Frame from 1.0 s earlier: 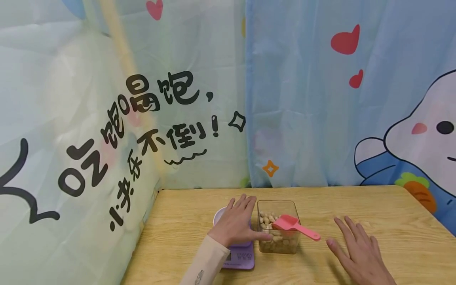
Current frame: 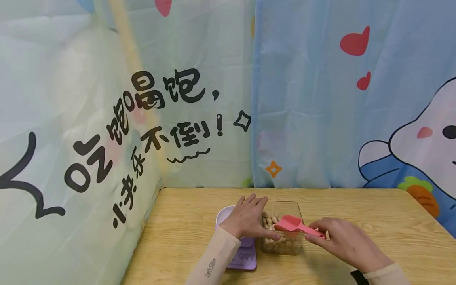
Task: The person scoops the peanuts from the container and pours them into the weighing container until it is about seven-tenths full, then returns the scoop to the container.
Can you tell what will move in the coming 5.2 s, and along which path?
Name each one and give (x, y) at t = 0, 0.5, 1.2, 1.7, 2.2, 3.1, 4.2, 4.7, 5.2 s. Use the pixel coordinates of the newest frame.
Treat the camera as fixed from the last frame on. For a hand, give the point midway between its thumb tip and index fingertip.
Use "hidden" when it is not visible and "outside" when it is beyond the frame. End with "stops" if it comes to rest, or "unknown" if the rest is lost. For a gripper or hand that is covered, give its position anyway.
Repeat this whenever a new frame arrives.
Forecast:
pink plastic scoop: (296, 226) (295, 218) (291, 212) (289, 214) (290, 216) (288, 217) (292, 216) (292, 217) (292, 210)
right hand: (315, 228) (315, 216) (307, 208) (305, 207) (305, 207) (310, 209) (315, 212) (316, 212) (315, 205)

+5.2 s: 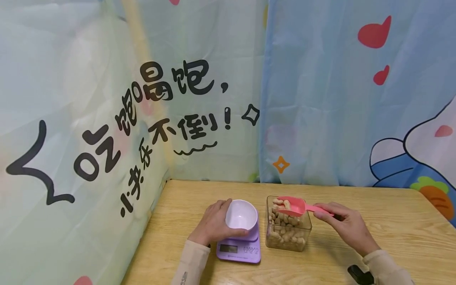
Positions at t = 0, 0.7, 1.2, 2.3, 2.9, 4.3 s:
pink plastic scoop: (299, 207) (270, 201) (258, 208) (262, 212) (270, 206) (298, 217)
right hand: (323, 204) (296, 196) (282, 200) (285, 205) (297, 202) (318, 209)

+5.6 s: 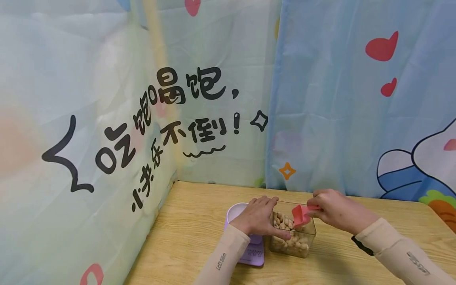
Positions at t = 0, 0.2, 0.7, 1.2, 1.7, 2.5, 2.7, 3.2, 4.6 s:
pink plastic scoop: (304, 214) (303, 214) (301, 218) (298, 222) (298, 224) (296, 221) (296, 221) (299, 218) (302, 214)
left hand: (295, 210) (295, 210) (295, 210) (296, 211) (295, 211) (295, 212) (295, 212) (295, 211) (259, 212)
right hand: (316, 209) (316, 210) (314, 210) (313, 215) (316, 215) (317, 214) (317, 213) (323, 211) (326, 209)

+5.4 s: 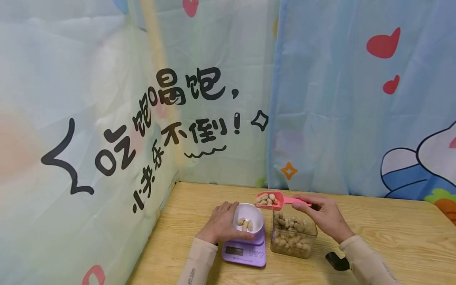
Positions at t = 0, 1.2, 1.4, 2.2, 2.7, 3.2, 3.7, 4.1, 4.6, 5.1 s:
pink plastic scoop: (278, 201) (264, 214) (265, 214) (267, 214) (272, 206) (304, 204) (296, 215) stops
left hand: (260, 213) (260, 213) (260, 213) (260, 213) (260, 213) (260, 214) (274, 208) (293, 210) stops
right hand: (305, 196) (287, 204) (287, 205) (287, 205) (297, 198) (324, 197) (312, 207) (309, 209) (305, 209) (310, 207)

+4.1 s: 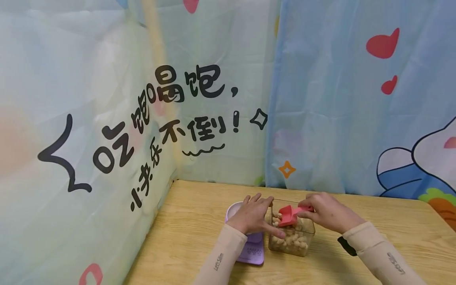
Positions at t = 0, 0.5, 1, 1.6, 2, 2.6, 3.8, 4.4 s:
right hand: (307, 207) (303, 208) (307, 206) (311, 207) (311, 208) (313, 208) (319, 207) (320, 208)

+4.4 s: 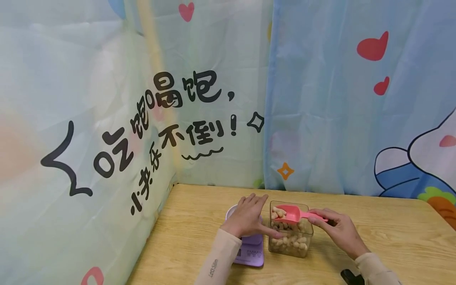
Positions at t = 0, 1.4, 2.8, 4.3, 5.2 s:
pink plastic scoop: (295, 214) (293, 205) (266, 210) (304, 220) (300, 220)
left hand: (286, 208) (257, 211) (257, 212) (270, 205) (292, 210)
right hand: (318, 208) (318, 199) (287, 203) (317, 212) (314, 215)

